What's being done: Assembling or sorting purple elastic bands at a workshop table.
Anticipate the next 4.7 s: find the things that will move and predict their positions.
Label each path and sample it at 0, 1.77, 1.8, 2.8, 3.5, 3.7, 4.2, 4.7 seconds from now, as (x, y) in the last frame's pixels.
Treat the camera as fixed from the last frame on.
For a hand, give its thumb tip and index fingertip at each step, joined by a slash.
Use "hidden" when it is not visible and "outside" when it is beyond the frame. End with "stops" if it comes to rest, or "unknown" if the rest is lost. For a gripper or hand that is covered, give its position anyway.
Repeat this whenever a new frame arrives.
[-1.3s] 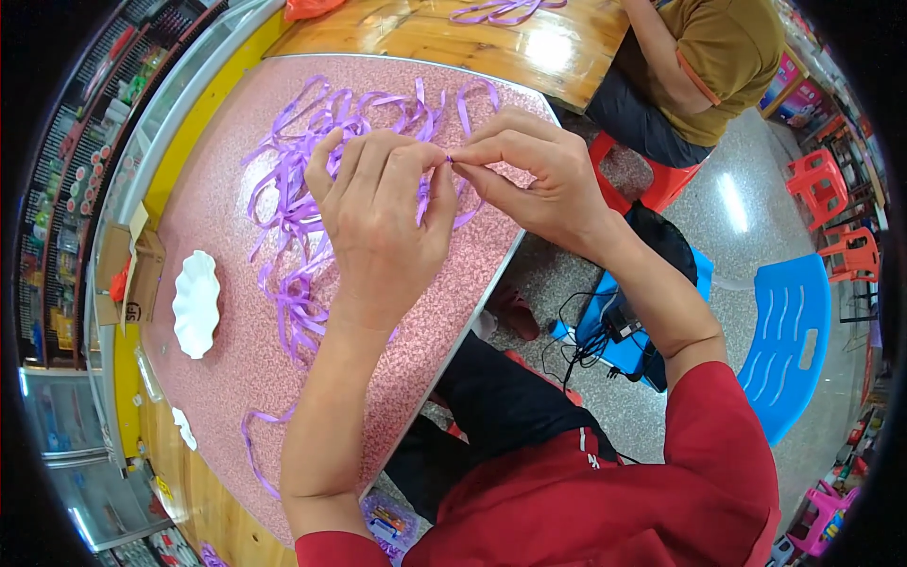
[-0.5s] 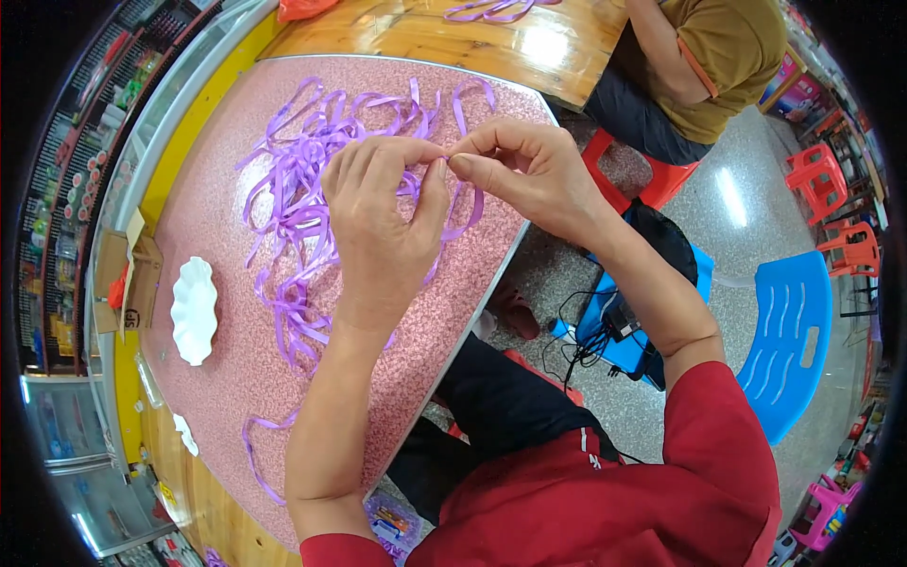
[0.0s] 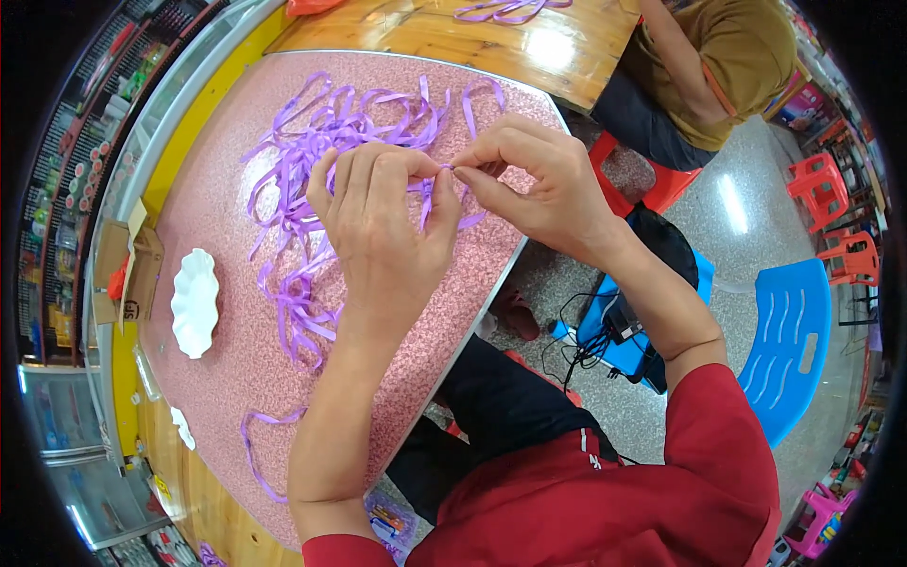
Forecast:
purple ribbon band: (448, 167) (371, 213) (372, 213) (386, 218) (392, 225) (395, 225) (390, 231) (391, 236)
left hand: (440, 182)/(429, 176) (355, 241)/(327, 243) (360, 240)/(333, 242) (369, 232)/(360, 221) (373, 236)/(377, 222) (366, 235)/(374, 221) (383, 249)/(359, 245) (381, 246)/(361, 248)
right hand: (468, 177)/(464, 162) (393, 213)/(385, 205) (394, 215)/(386, 204) (395, 220)/(392, 211) (410, 230)/(401, 211) (415, 229)/(409, 215) (412, 236)/(404, 223) (413, 241)/(409, 231)

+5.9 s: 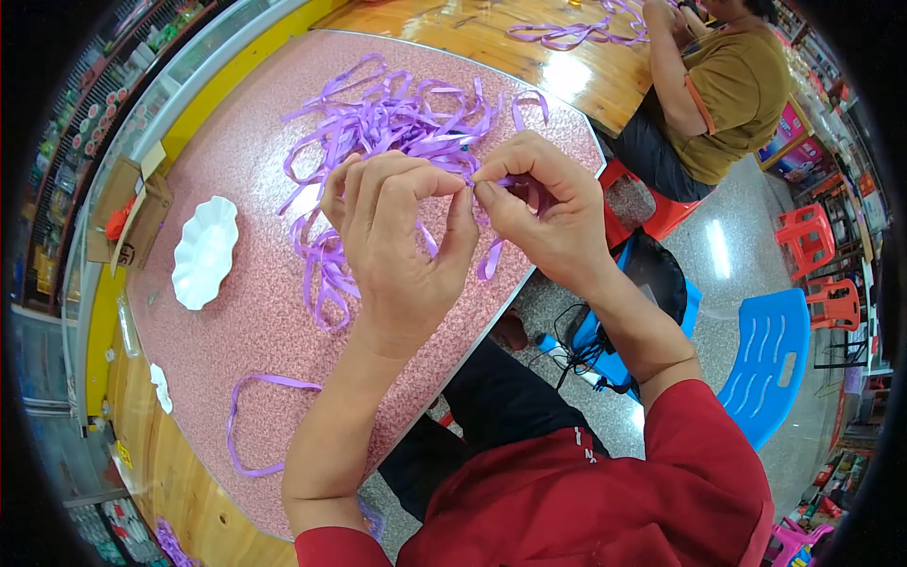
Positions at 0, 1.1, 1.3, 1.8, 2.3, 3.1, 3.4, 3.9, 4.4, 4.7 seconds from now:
purple ribbon band: (471, 184) (460, 194) (456, 190) (458, 198) (459, 200) (474, 199) (475, 201) (464, 206) (466, 194) (462, 201)
left hand: (453, 194)/(449, 183) (448, 207)/(438, 200) (446, 206)/(433, 199) (442, 201)/(436, 196) (452, 204)/(443, 198) (468, 212)/(460, 202) (465, 213)/(456, 205) (454, 209)/(452, 205) (454, 201)/(447, 193) (456, 204)/(446, 196)
right hand: (480, 192)/(478, 179) (473, 194)/(463, 199) (476, 193)/(469, 184) (486, 206)/(475, 188) (473, 197)/(471, 185) (489, 206)/(485, 194) (490, 212)/(485, 197) (476, 212)/(472, 200) (475, 197)/(477, 186) (472, 202)/(472, 188)

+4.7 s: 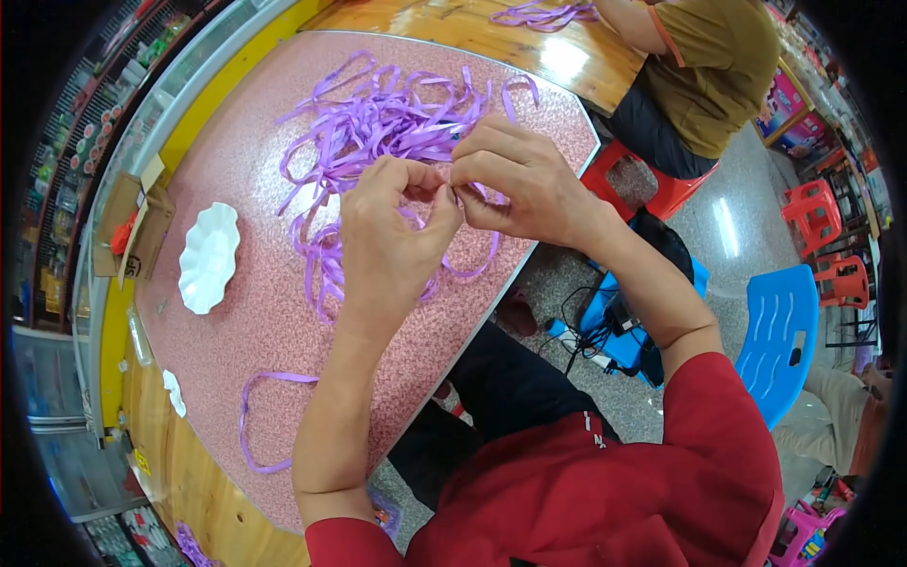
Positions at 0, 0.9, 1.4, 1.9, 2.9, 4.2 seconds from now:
purple ribbon band: (452, 189) (436, 188) (442, 189) (480, 95) (480, 56) (405, 157)
left hand: (446, 193)/(436, 185) (433, 192)/(421, 190) (437, 196)/(426, 192) (389, 157)/(381, 148) (403, 168)/(410, 163) (396, 162)/(387, 158)

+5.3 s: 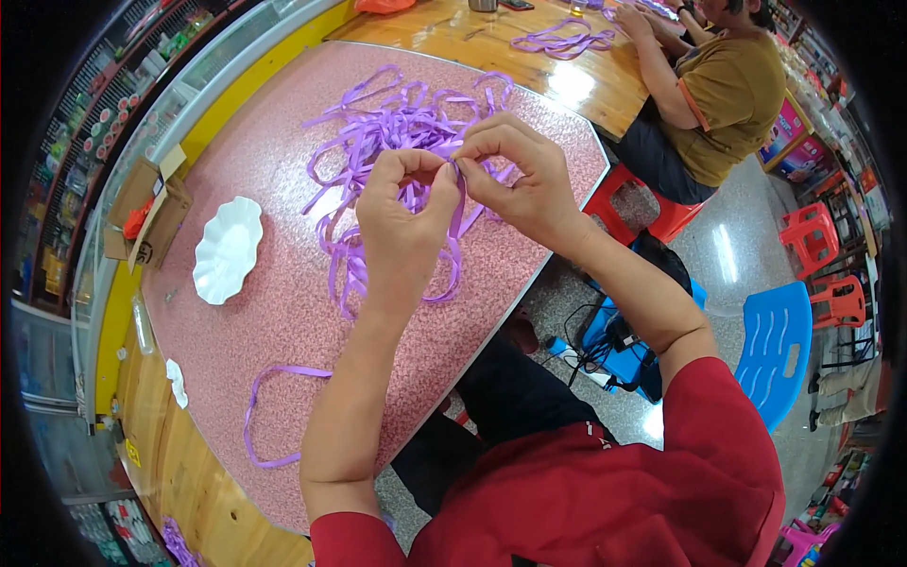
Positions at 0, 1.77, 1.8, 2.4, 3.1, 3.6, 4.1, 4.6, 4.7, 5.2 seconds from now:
purple ribbon band: (455, 167) (446, 180) (446, 180) (453, 178) (459, 187) stops
left hand: (446, 171)/(437, 166) (447, 190)/(434, 187) (446, 190)/(433, 187) (441, 189)/(434, 187) (450, 188)/(445, 182) (448, 186)/(443, 181) (451, 198)/(439, 193) (453, 195)/(441, 192) stops
right hand: (466, 167)/(466, 154) (467, 183)/(459, 167) (467, 184)/(460, 168) (471, 170)/(472, 155) (464, 183)/(469, 175) (470, 185)/(465, 172) (468, 190)/(468, 174) stops

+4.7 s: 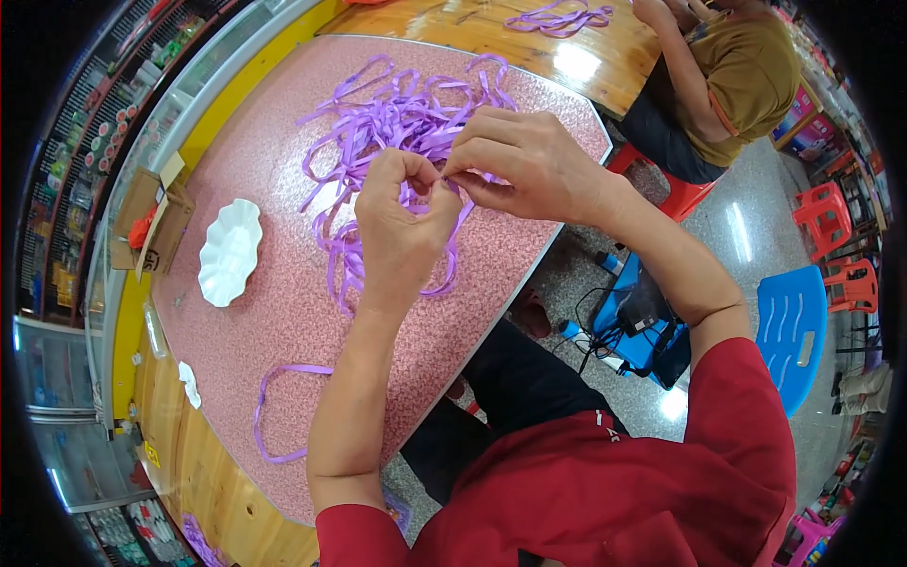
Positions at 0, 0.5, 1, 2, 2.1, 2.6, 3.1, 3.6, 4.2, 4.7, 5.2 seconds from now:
left hand: (443, 187)/(431, 184) (447, 186)/(438, 184) (455, 181)/(447, 180) (445, 185)/(444, 183) (441, 181)/(442, 184) (447, 183)/(443, 180) (440, 182)/(441, 185) (435, 185)/(431, 184) (437, 185)/(437, 180) (449, 172)/(447, 168) (444, 173)/(452, 171)
right hand: (467, 178)/(458, 165) (464, 176)/(462, 164) (470, 177)/(472, 163) (465, 182)/(454, 173) (466, 184)/(451, 167) (465, 183)/(455, 167) (468, 179)/(457, 167) (478, 162)/(469, 152) (466, 180)/(456, 166) (468, 169)/(457, 163) (472, 171)/(463, 162)

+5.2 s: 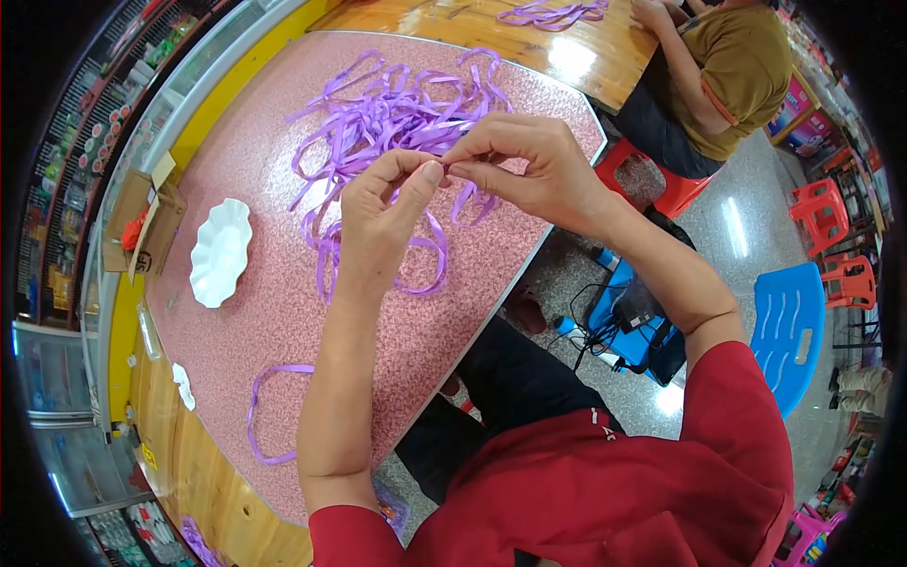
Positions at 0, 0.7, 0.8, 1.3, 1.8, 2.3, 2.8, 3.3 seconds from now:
left hand: (433, 170)/(442, 167) (446, 175)/(433, 171) (444, 176)/(434, 172) (446, 176)/(435, 169) (447, 175)/(441, 163) (451, 180)/(443, 172) stops
right hand: (461, 167)/(452, 158) (473, 168)/(456, 164) (473, 168)/(457, 164) (472, 173)/(456, 166) (468, 172)/(452, 164) (472, 174)/(463, 157) (479, 176)/(467, 157) (474, 181)/(464, 162)

